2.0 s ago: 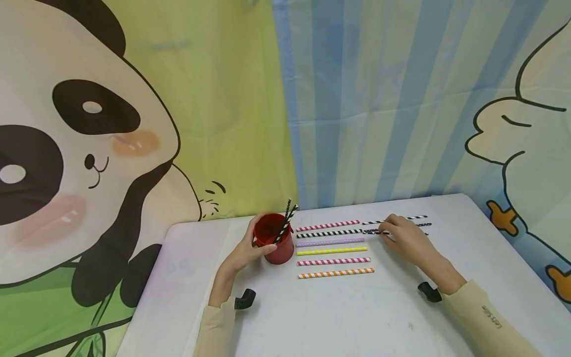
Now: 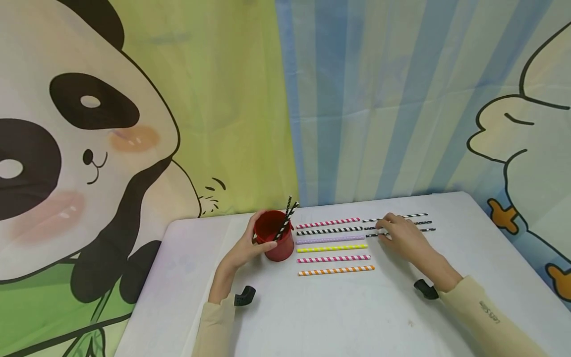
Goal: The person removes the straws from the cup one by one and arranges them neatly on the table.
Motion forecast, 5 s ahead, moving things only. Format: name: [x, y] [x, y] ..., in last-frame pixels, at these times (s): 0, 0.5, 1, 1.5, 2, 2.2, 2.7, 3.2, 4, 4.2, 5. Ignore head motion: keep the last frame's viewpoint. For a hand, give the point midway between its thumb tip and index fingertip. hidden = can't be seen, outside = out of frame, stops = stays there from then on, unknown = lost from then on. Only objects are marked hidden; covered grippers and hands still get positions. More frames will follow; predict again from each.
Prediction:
right hand: [378, 234] [363, 241] [349, 241] [327, 232] [307, 225] [299, 222] [288, 221] [286, 220] [288, 218] [290, 217] [299, 211]

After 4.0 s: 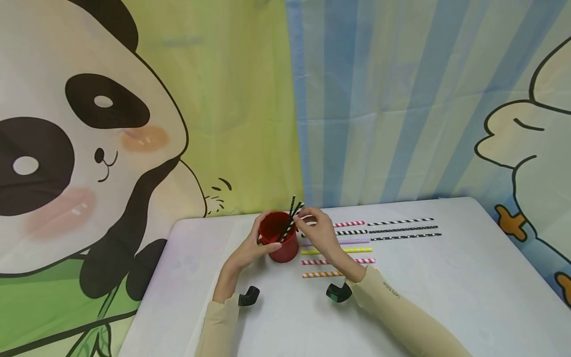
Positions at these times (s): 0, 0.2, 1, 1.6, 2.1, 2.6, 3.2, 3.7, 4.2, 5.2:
black and white striped straw: [291, 224] [292, 222] [299, 219] [311, 212] [322, 205] [335, 206] [336, 217] [339, 219] [346, 232] [360, 240]
right hand: [293, 219] [295, 219] [304, 213] [319, 207] [332, 201] [337, 203] [336, 211] [333, 219] [331, 231] [345, 242]

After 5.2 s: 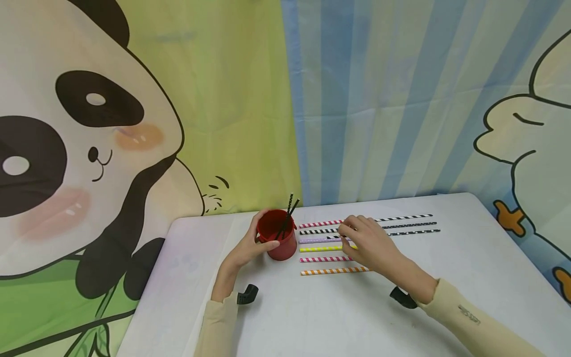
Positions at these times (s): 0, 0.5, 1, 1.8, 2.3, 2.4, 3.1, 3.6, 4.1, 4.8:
black and white striped straw: [359, 238] [374, 239] [391, 239] [407, 243] stops
right hand: [343, 240] [357, 243] [373, 242] [389, 246] [390, 247] [390, 248] [390, 247] [387, 245] [377, 244] [361, 241]

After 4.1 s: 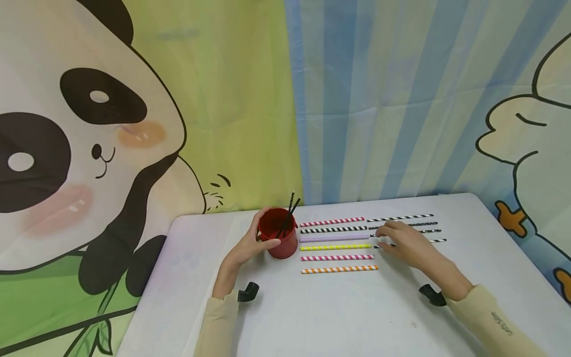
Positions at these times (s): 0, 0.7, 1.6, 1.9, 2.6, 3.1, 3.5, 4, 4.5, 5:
plain black straw: [289, 215] [289, 215] [289, 215] [289, 215] [289, 215] [289, 215] [290, 216] [292, 215] [295, 211] [302, 206]
right hand: [377, 243] [362, 240] [334, 236] [322, 231] [296, 217] [290, 214] [290, 214] [293, 210] [298, 205] [307, 198]

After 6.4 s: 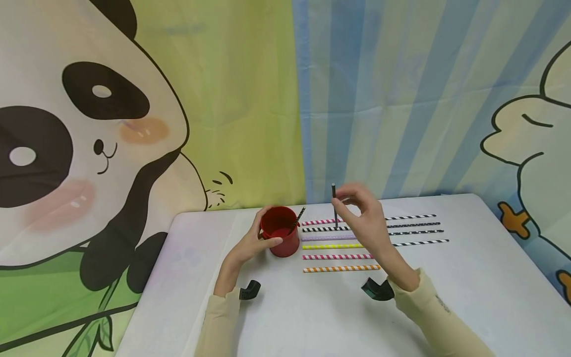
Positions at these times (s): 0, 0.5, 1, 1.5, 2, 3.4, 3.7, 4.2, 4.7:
plain black straw: [335, 206] [345, 220] [357, 231] [377, 238] [401, 245] [417, 251] stops
right hand: [332, 201] [331, 223] [341, 235] [358, 243] [379, 249] [395, 256] [395, 256] [396, 256] [386, 252]

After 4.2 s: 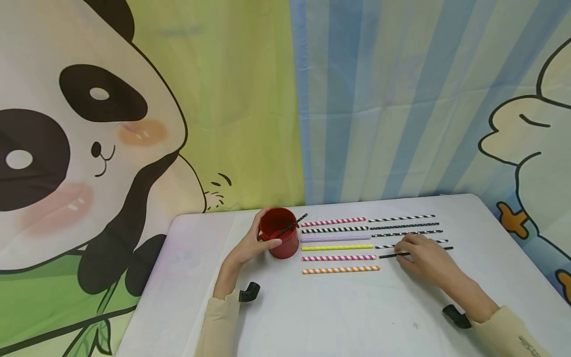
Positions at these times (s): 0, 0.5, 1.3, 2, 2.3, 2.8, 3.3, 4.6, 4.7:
black straw with fine print: [291, 226] [291, 226] [291, 226] [291, 226] [291, 226] [291, 227] [291, 226] [295, 215] [298, 212]
right hand: [396, 257] [385, 253] [345, 251] [310, 238] [300, 228] [294, 226] [294, 225] [298, 212] [300, 211]

